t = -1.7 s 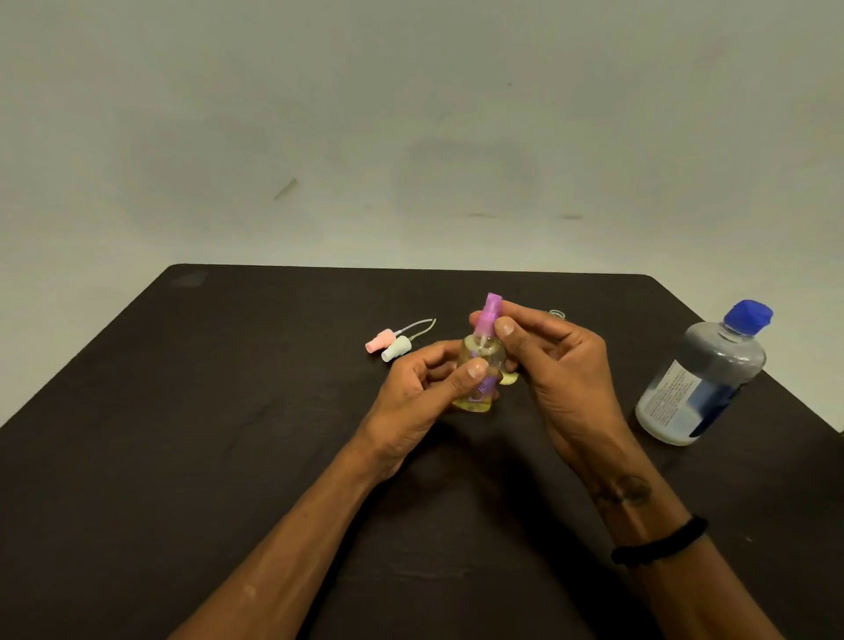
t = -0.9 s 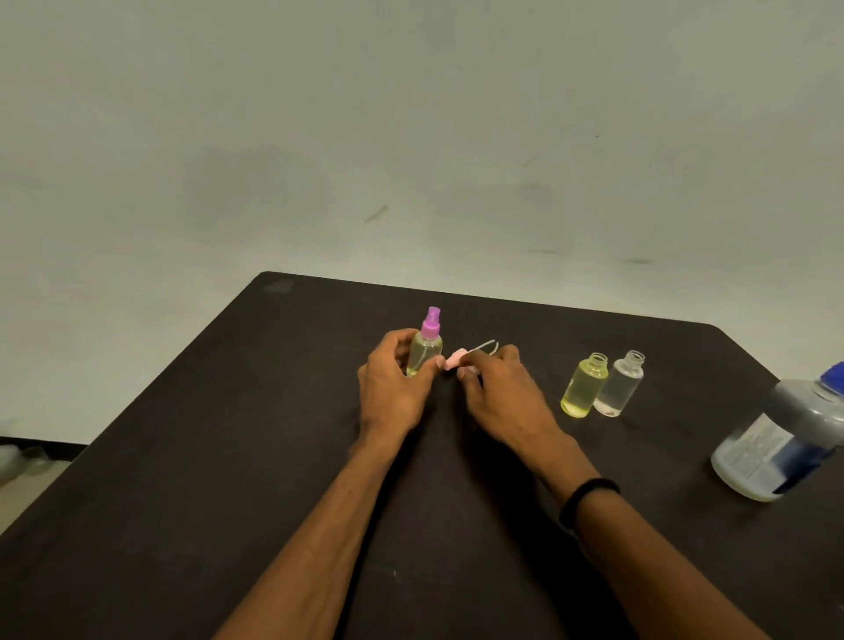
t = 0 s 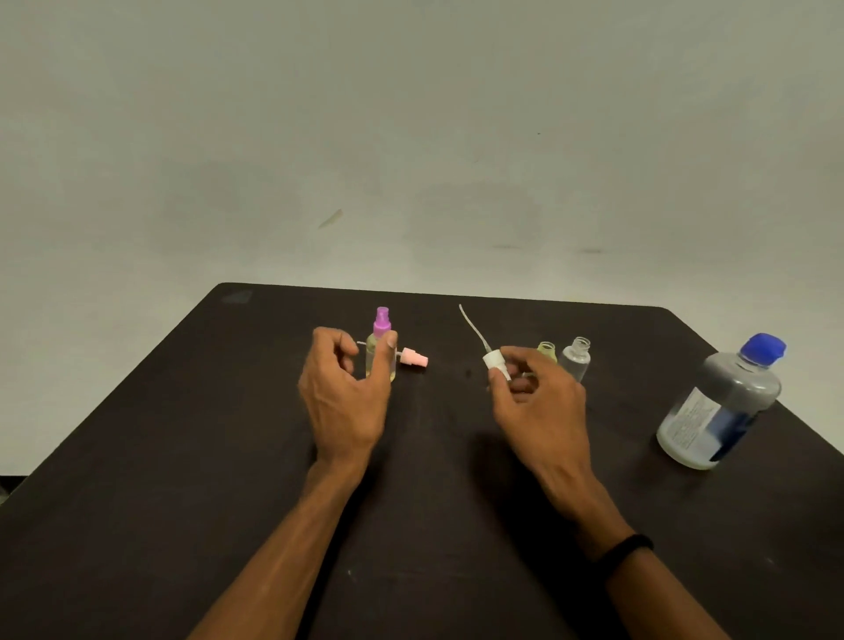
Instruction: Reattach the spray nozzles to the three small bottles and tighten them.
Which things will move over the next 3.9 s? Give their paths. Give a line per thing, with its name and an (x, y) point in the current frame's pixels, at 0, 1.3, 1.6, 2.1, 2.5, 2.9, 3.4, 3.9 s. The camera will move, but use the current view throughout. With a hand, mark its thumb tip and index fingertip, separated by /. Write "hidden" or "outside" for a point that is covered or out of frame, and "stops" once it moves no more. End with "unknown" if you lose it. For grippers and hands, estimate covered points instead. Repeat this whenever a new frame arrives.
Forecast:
small bottle of yellow liquid: (546, 352) (542, 371) (517, 384) (515, 391) (516, 390) (516, 392) (518, 394) (525, 395)
white spray nozzle with tube: (496, 363) (630, 320) (632, 318) (590, 324) (546, 348) (542, 350) (542, 353) (535, 351)
left hand: (388, 334)/(357, 355) (556, 384)/(532, 362) (529, 396)/(511, 371) (530, 403)/(512, 373) (531, 400)/(515, 369) (531, 401)/(514, 366) (536, 406)/(521, 369) (536, 403)/(528, 380)
right hand: (496, 371)/(498, 353) (633, 328)/(625, 311) (637, 324)/(641, 307) (586, 330)/(600, 311) (544, 354)/(550, 332) (540, 358)/(548, 336) (526, 363)/(542, 339) (542, 361)/(535, 343)

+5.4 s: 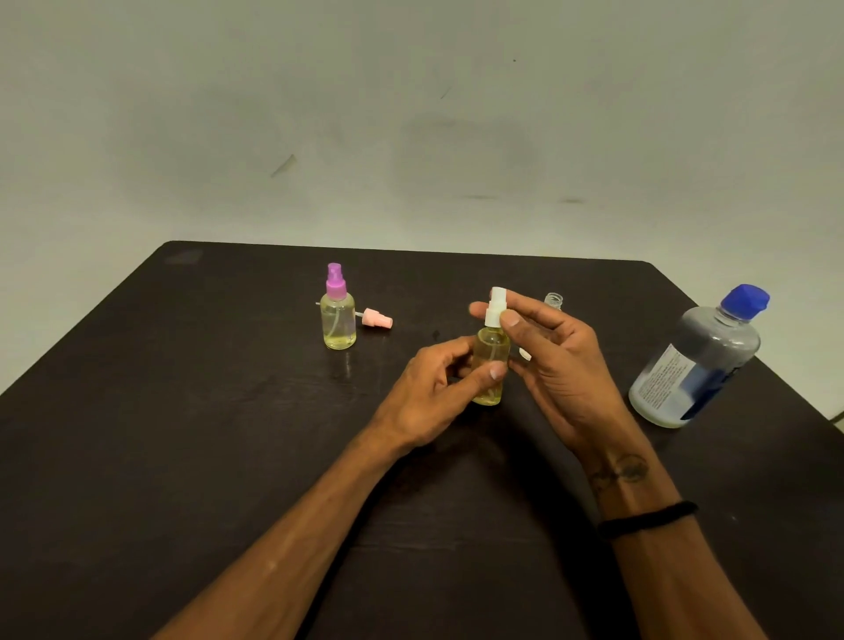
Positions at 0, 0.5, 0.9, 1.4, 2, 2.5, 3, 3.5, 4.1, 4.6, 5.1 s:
small bottle of yellow liquid: (491, 364) (496, 369) (494, 368) (497, 373) (490, 363) (462, 352) (391, 344) (313, 335) (320, 341) stops
white spray nozzle with tube: (496, 306) (505, 313) (501, 312) (510, 316) (508, 311) (490, 311) (402, 297) (311, 293) stops
pink spray nozzle with tube: (376, 318) (376, 318) (376, 318) (376, 318) (376, 318) (376, 318) (376, 318) (378, 319) (438, 321) (585, 290) (615, 284)
left hand: (496, 365)/(501, 353) (500, 371)/(506, 353) (499, 369)/(504, 352) (502, 373)/(513, 363) (503, 373)/(495, 341) (484, 363)/(452, 332) (415, 347)/(379, 318) (336, 327)/(298, 306) (364, 334)/(289, 317) (527, 365)/(496, 324) (559, 335)/(535, 311)
right hand: (509, 320)/(498, 297) (523, 309)/(502, 298) (514, 320)/(505, 303) (524, 313)/(494, 310) (507, 326)/(508, 303) (467, 316)/(498, 312) (448, 278)/(441, 285) (368, 324)/(391, 289) (424, 322)/(433, 303) (575, 294)/(585, 274) (602, 289)/(610, 275)

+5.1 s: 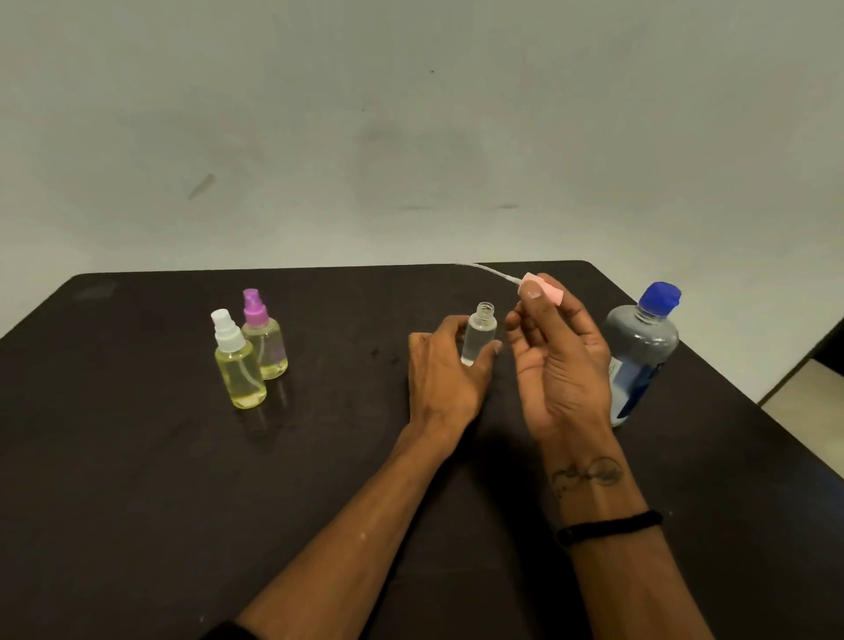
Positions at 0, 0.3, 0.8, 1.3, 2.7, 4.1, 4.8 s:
small bottle of clear liquid: (479, 335) (464, 335) (428, 359) (429, 359) (429, 365) (435, 363) (444, 369)
pink spray nozzle with tube: (541, 289) (550, 287) (543, 287) (490, 301) (455, 320) stops
left hand: (496, 343)/(472, 320) (485, 339)/(464, 318) (451, 365)/(431, 335) (452, 366)/(433, 334) (451, 368)/(435, 334) (449, 359)/(447, 343) (450, 351)/(459, 351)
right hand: (526, 296)/(534, 281) (540, 291)/(533, 283) (533, 287)/(525, 285) (488, 303)/(480, 297) (461, 330)/(457, 306) (476, 323)/(454, 306) (478, 322)/(454, 308)

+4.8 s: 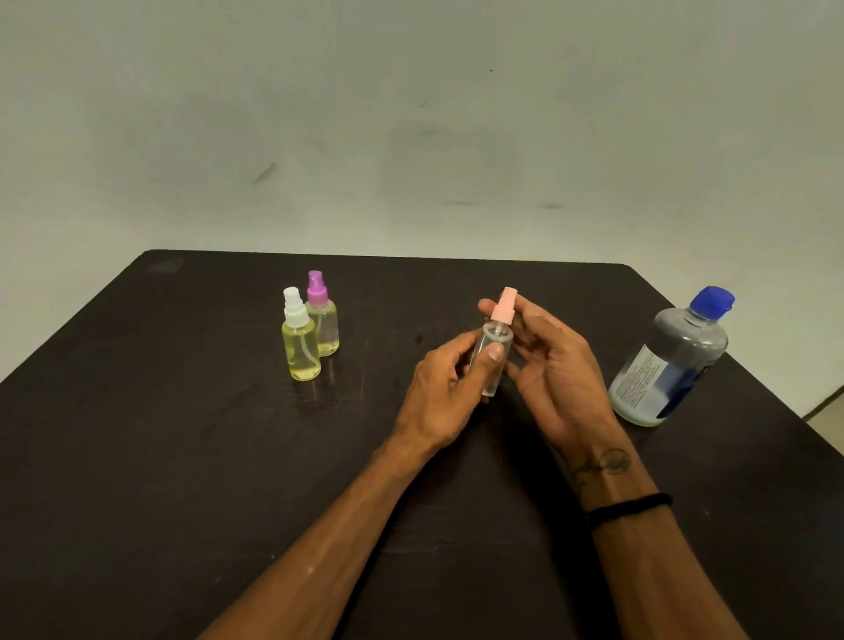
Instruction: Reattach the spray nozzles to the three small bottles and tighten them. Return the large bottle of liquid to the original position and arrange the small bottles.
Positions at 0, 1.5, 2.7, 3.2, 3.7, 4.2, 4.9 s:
small bottle of clear liquid: (491, 358) (494, 360) (336, 359) stops
pink spray nozzle with tube: (505, 306) (506, 307) (335, 320) stops
large solution bottle with blue cap: (669, 362) (669, 362) (669, 362) (669, 362) (669, 362) (666, 363) (677, 292)
left hand: (500, 340)/(505, 342) (493, 347)/(507, 348) (335, 362)/(315, 337) (418, 382)/(404, 381) (660, 419)/(611, 347) (691, 385)/(652, 321) (678, 295)/(660, 269)
right hand: (526, 315)/(503, 300) (514, 320)/(498, 307) (330, 338)/(336, 301) (440, 328)/(451, 282) (770, 299)/(765, 272) (702, 304)/(718, 277) (693, 310)/(701, 269)

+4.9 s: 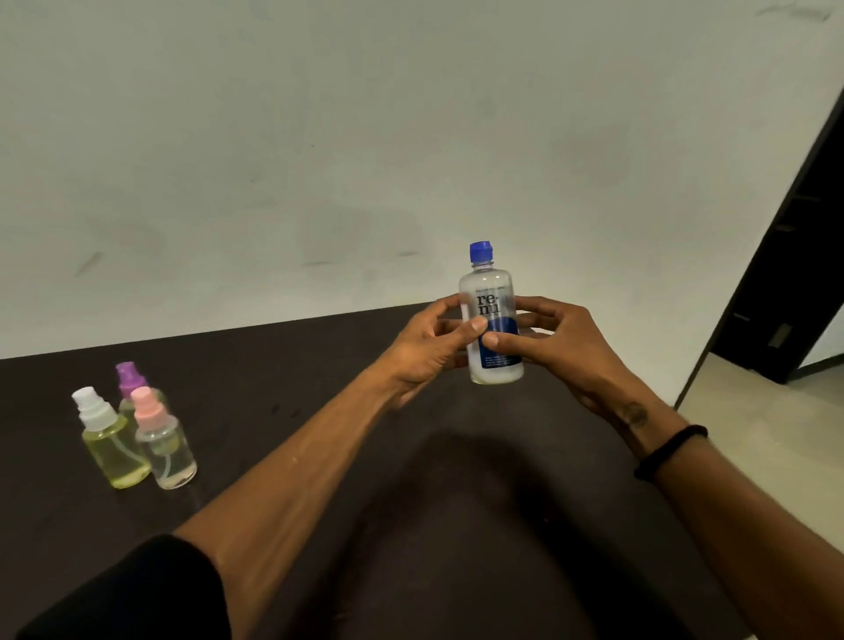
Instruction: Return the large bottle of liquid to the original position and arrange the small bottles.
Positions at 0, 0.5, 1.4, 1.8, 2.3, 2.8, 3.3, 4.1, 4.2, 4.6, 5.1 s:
small spray bottle with purple nozzle: (135, 401) (135, 401) (135, 401) (135, 401) (135, 401) (135, 401) (135, 401) (106, 428) (122, 423) (127, 415) (84, 348)
small bottle of yellow liquid: (115, 451) (115, 451) (115, 451) (115, 451) (115, 451) (115, 451) (110, 454) outside outside (9, 446) (18, 355)
white spray nozzle with tube: (94, 408) (94, 408) (94, 408) (94, 408) (94, 408) (94, 408) (92, 410) outside outside outside outside
small bottle of clear liquid: (166, 451) (166, 451) (166, 451) (166, 451) (166, 451) (161, 456) (167, 453) (48, 498) stops
pink spray nozzle with tube: (149, 408) (149, 408) (149, 408) (149, 408) (150, 409) (150, 410) (156, 407) (16, 450) stops
large solution bottle with blue cap: (491, 321) (469, 272) stops
left hand: (485, 325)/(476, 302) (458, 276)/(450, 257) (463, 290)/(440, 274) (429, 300)/(406, 286) (178, 348)/(181, 327) (67, 488)/(14, 464) (127, 458)/(92, 436) outside outside (15, 450)/outside (20, 357)/(6, 344)
right hand: (491, 336)/(503, 297) (466, 285)/(480, 266) (472, 306)/(495, 294) (423, 313)/(431, 304) (229, 388)/(244, 371) (122, 485)/(166, 420) (132, 471)/(165, 425) (105, 417)/(128, 408) (121, 426)/(160, 389) (110, 423)/(148, 381) (69, 350)/(105, 325)

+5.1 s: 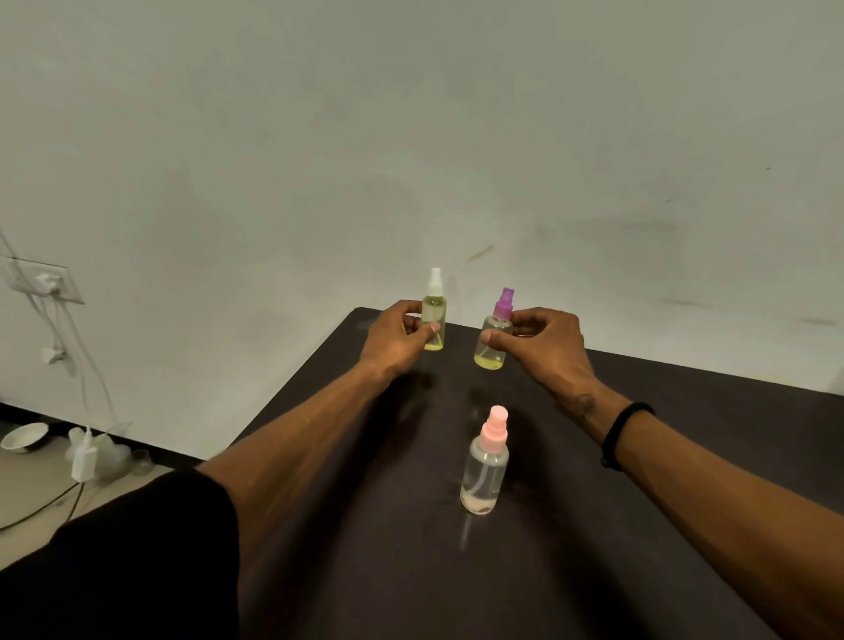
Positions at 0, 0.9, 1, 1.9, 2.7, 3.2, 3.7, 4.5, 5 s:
small spray bottle with purple nozzle: (496, 335) (451, 307) stops
small bottle of yellow liquid: (434, 321) (427, 304) (429, 305) (429, 306) (429, 306) (429, 306) (429, 306) (421, 302) (422, 302)
small bottle of clear liquid: (484, 474) (484, 474) (484, 474) (484, 474) (485, 480) (484, 404) (475, 322) (473, 313) (472, 309)
pink spray nozzle with tube: (494, 425) (494, 425) (494, 425) (494, 425) (495, 432) (491, 352) (480, 284) stops
left hand: (438, 324)/(424, 308) (426, 313)/(415, 297) (425, 314)/(417, 301) (433, 337)/(423, 323) (455, 465)/(472, 440) (466, 400)/(466, 387) (430, 331)/(420, 324) (421, 311)/(411, 299) (424, 310)/(411, 299)
right hand: (484, 332)/(504, 317) (443, 306)/(463, 294) (442, 308)/(461, 295) (497, 357)/(502, 344) (477, 492)/(498, 444) (474, 394)/(489, 379) (467, 314)/(483, 307) (468, 306)/(482, 297) (448, 315)/(479, 312)

